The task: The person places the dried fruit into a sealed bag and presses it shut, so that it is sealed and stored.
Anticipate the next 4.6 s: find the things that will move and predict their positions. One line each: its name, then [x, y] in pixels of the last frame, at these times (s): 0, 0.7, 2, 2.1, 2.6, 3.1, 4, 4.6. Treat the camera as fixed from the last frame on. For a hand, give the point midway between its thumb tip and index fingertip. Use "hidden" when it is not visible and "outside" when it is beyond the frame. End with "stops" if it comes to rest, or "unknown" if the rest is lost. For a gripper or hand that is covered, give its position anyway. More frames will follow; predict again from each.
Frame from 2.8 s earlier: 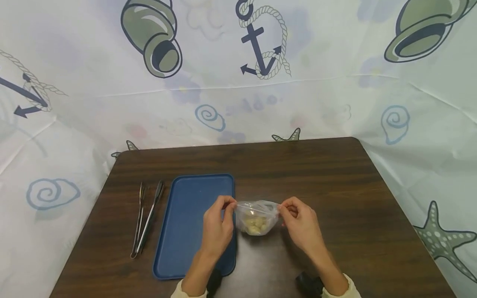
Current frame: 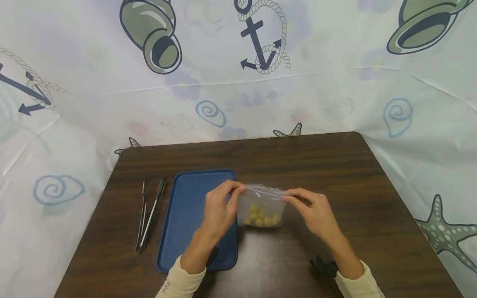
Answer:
clear zip bag of yellow dried fruit: [262, 207] [263, 201] [270, 199] [269, 198] [263, 206] [264, 212] stops
left hand: [240, 189] [237, 201] [241, 215] [240, 214] [242, 212] [239, 202] [244, 204] [248, 205]
right hand: [277, 197] [279, 197] [296, 191] [295, 191] [283, 200] [278, 203] [273, 203] [268, 204]

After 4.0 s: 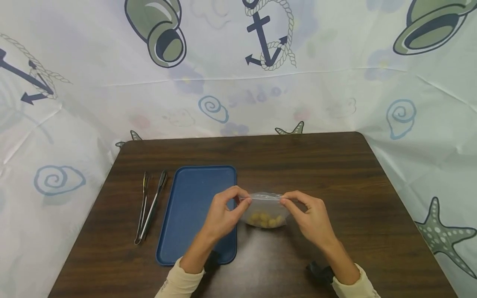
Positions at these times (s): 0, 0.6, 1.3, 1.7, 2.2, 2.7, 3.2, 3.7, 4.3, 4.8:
clear zip bag of yellow dried fruit: [265, 211] [265, 211] [266, 212] [267, 213] [267, 214] [268, 214] [268, 216] [268, 216] [268, 217] [266, 235]
left hand: [246, 200] [250, 201] [257, 204] [259, 204] [261, 205] [260, 206] [255, 207] [250, 207] [244, 209] [239, 217]
right hand: [275, 201] [270, 201] [268, 204] [267, 204] [264, 205] [264, 207] [268, 208] [276, 209] [284, 210] [284, 215]

